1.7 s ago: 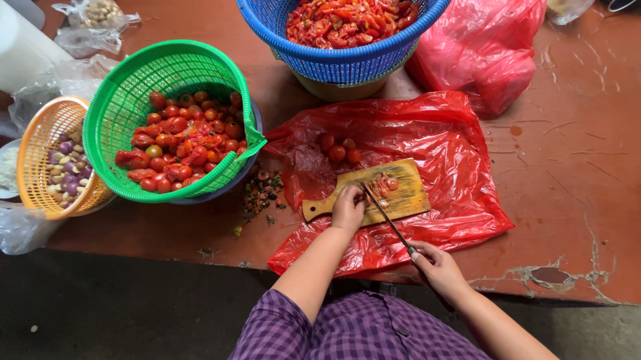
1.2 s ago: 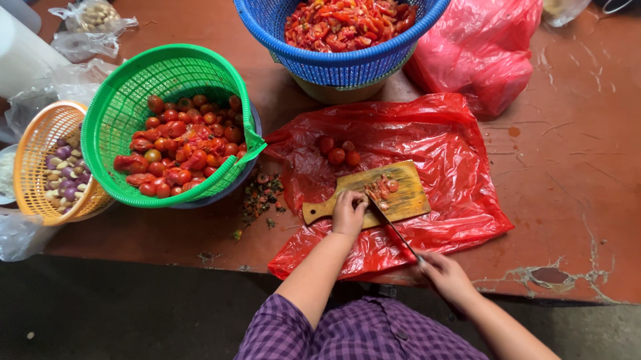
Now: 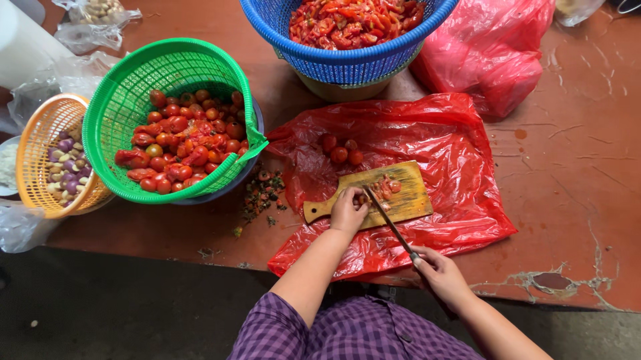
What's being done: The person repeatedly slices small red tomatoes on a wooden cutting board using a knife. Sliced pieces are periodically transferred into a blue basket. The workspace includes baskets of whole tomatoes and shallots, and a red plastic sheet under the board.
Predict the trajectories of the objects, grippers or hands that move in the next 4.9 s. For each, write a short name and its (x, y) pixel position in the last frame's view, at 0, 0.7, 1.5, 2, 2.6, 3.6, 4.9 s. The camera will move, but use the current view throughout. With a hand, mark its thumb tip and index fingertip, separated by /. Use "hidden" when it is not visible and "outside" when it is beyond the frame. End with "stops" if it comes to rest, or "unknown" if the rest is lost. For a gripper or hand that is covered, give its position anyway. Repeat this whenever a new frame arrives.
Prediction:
long dark kitchen knife: (407, 248) (420, 260) (422, 263) (401, 240) (414, 252) (411, 257) (401, 249)
right hand: (415, 259)/(407, 248) (431, 271)/(421, 261) (431, 274)/(420, 263) (408, 251)/(400, 233) (424, 267)/(416, 249) (419, 269)/(410, 251) (403, 254)/(396, 236)

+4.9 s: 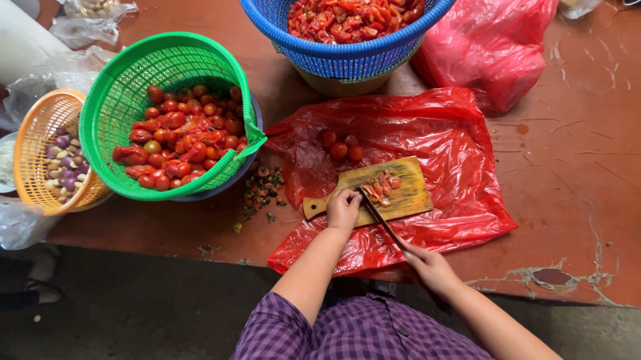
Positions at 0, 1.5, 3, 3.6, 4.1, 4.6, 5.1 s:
long dark kitchen knife: (401, 246) (405, 255) (412, 235) (410, 241) (401, 233) (419, 255) (397, 228)
small orange-red tomato: (351, 141) (351, 141) (365, 186) (366, 193) (362, 192) (365, 190) (359, 193)
left hand: (359, 196)/(355, 196) (354, 199)/(352, 197) (370, 194)/(368, 176) (371, 199)/(369, 184) (366, 193)/(364, 188) stops
right hand: (403, 251)/(396, 233) (412, 264)/(402, 248) (421, 246)/(414, 230) (418, 252)/(411, 235) (405, 244)/(400, 225) (425, 260)/(419, 244) (404, 238)/(399, 223)

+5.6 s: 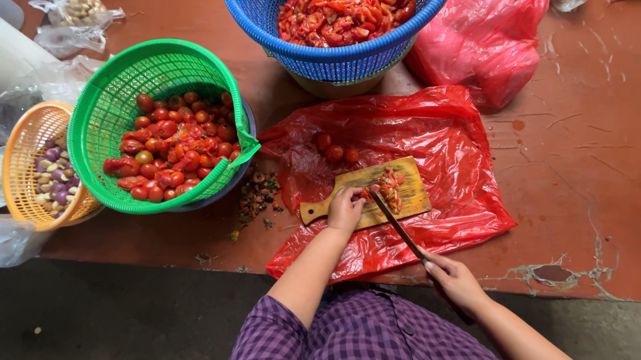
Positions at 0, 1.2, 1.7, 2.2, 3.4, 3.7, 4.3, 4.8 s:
long dark kitchen knife: (419, 254) (408, 238) (399, 234) (392, 228) (415, 237) (411, 245) (400, 226) (423, 251)
small red tomato: (352, 156) (347, 149) (350, 161) (337, 206) (355, 196) (367, 202) stops
left hand: (364, 199)/(360, 190) (358, 158)/(354, 148) (358, 165)/(349, 152) (341, 212)/(335, 200) (359, 197)/(357, 184) (374, 207)/(366, 193) (370, 206)/(362, 198) (374, 210)/(362, 198)
right hand: (428, 266)/(419, 251) (417, 250)/(409, 234) (414, 246)/(407, 235) (373, 215)/(367, 205) (421, 242)/(414, 227) (420, 256)/(411, 240) (405, 236)/(398, 220) (432, 261)/(422, 246)

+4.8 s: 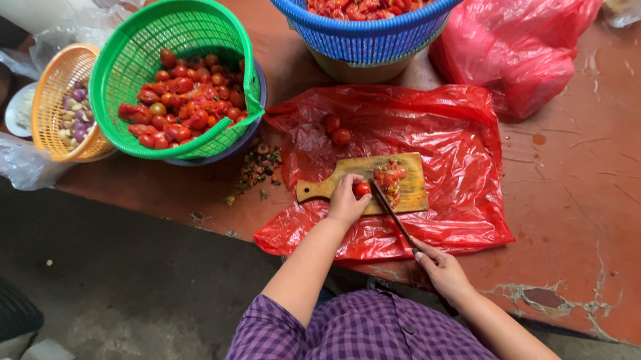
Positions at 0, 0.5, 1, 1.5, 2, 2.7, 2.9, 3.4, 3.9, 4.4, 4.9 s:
long dark kitchen knife: (411, 243) (390, 217) (412, 245) (399, 230) (419, 252) (410, 248) (413, 244) (399, 233) (405, 237) (413, 250) (403, 233)
right hand: (417, 254)/(411, 238) (395, 229)/(390, 213) (418, 256)/(410, 241) (402, 239)/(397, 222) (426, 264)/(418, 247) (412, 253)/(402, 236) (420, 256)/(411, 241) (402, 241)/(396, 223) (414, 249)/(404, 233) (418, 256)/(408, 240) (412, 244)/(402, 229)

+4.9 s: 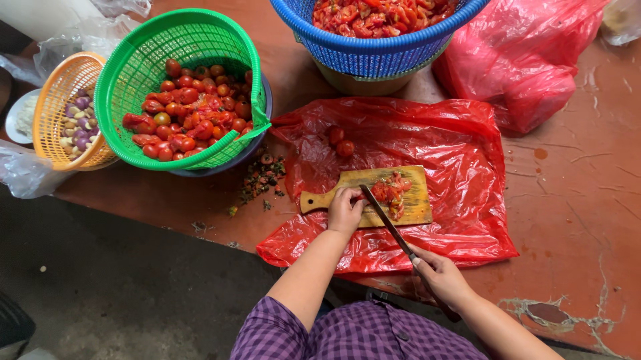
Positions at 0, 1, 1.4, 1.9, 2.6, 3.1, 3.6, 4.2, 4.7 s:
long dark kitchen knife: (407, 249) (395, 233) (417, 265) (400, 243) (409, 257) (406, 250) (410, 263) (402, 258) (391, 243)
right hand: (415, 261)/(405, 245) (402, 244)/(394, 229) (421, 265)/(412, 248) (408, 253)/(399, 238) (415, 266)/(406, 246) (411, 262)/(404, 242) (412, 270)/(405, 249) (406, 267)/(399, 246) (397, 257)/(391, 237)

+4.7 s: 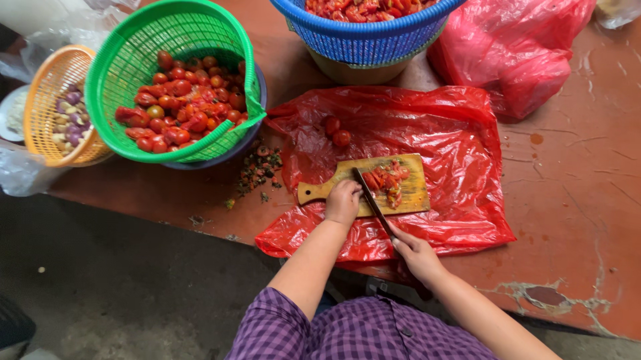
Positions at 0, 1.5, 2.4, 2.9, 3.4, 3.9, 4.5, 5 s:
long dark kitchen knife: (390, 232) (389, 231) (392, 230) (413, 257) (390, 230) (404, 245) (407, 251) (396, 227)
pile of tomato slices: (387, 180) (387, 180) (387, 180) (387, 180) (387, 180) (387, 180) (387, 180) (403, 167)
left hand: (359, 192)/(359, 189) (356, 194)/(356, 190) (356, 193)/(356, 191) (357, 193)/(356, 193) (355, 195)/(355, 192) (354, 196)/(353, 194) (351, 179)/(349, 179) (351, 140)/(345, 122)
right hand: (396, 245)/(389, 226) (395, 238)/(388, 218) (397, 239)/(390, 220) (420, 268)/(411, 249) (397, 240)/(391, 223) (410, 253)/(401, 235) (413, 262)/(403, 244) (401, 238)/(399, 219)

